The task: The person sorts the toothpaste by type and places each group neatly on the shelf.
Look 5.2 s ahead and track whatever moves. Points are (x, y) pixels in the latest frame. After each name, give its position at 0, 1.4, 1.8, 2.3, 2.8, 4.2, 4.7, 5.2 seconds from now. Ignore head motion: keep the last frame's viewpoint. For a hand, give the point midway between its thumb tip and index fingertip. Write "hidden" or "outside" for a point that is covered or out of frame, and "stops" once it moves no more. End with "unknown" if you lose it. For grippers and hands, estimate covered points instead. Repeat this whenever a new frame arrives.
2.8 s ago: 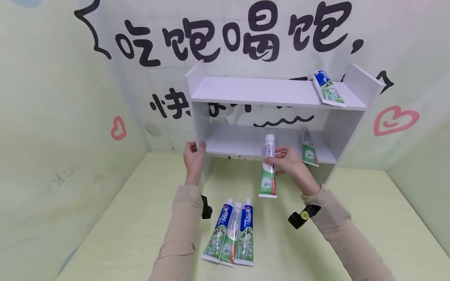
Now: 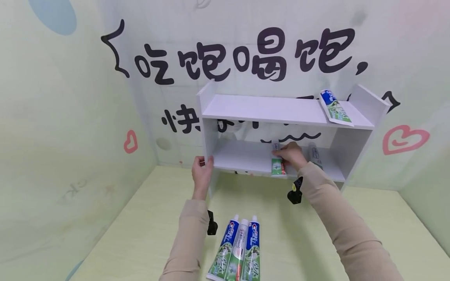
right hand: (269, 153) (267, 162) (262, 179) (251, 216) (248, 232) stops

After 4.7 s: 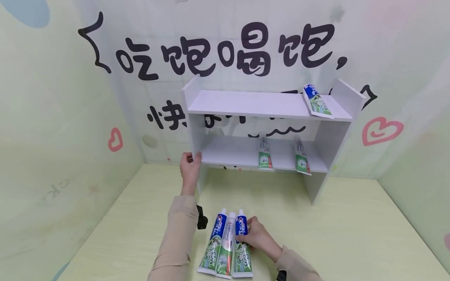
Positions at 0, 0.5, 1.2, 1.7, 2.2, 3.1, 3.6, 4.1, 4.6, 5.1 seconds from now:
blue and green toothpaste tube: (242, 244) (244, 244) (247, 236) (248, 227) (252, 215) (261, 185) (266, 169) (268, 153) (271, 133) (271, 116)
right hand: (234, 230) (234, 228) (237, 219) (238, 209) (242, 197) (253, 169) (259, 152) (262, 136) (265, 117) (266, 100)

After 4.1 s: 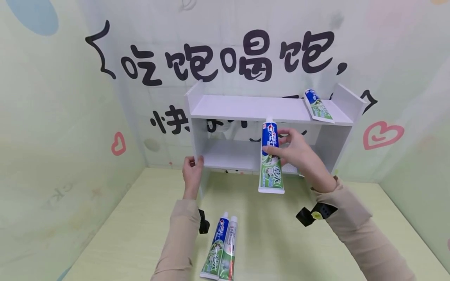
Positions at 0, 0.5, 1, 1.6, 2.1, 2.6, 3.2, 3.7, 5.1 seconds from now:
blue and green toothpaste tube: (271, 156) (273, 137) (273, 120) (275, 105) stops
right hand: (264, 140) (267, 121) (268, 105) (269, 95) (268, 98) (269, 102) (272, 96) (264, 102) (241, 180)

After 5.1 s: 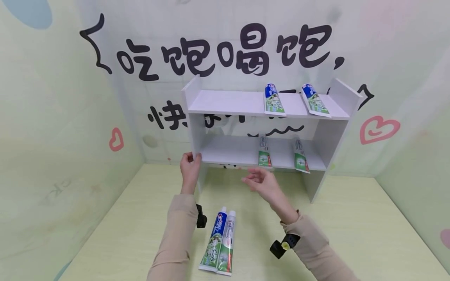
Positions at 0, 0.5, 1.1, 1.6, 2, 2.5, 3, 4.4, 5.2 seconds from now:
white and green toothpaste tube: (227, 244) (227, 244) (227, 244) (228, 243) (227, 242) (230, 244) (231, 237) (234, 189) (234, 166)
right hand: (238, 175) (231, 198) (227, 216) (223, 222) (222, 224) (224, 224) (224, 218) (227, 172) (228, 150)

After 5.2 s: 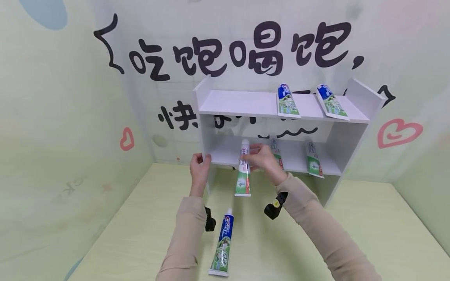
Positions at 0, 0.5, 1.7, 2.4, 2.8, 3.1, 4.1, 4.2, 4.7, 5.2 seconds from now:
white and green toothpaste tube: (244, 169) (240, 160) (239, 156) stops
right hand: (238, 152) (235, 144) (234, 144) (236, 141) (233, 144) (231, 150) (224, 207) (223, 210) (220, 219) (218, 225)

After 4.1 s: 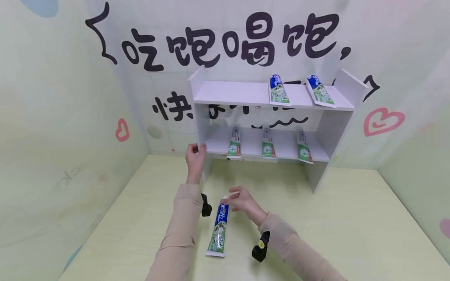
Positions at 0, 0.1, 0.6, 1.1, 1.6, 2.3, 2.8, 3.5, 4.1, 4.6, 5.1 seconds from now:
blue and green toothpaste tube: (219, 227) (219, 227) (219, 227) (219, 227) (224, 224) (232, 202) (236, 185) (238, 153) (235, 126) (237, 108) (234, 94)
right hand: (219, 195) (218, 199) (215, 207) (214, 213) (217, 209) (223, 186) (227, 169) (228, 137) (228, 110) (232, 94) (231, 83)

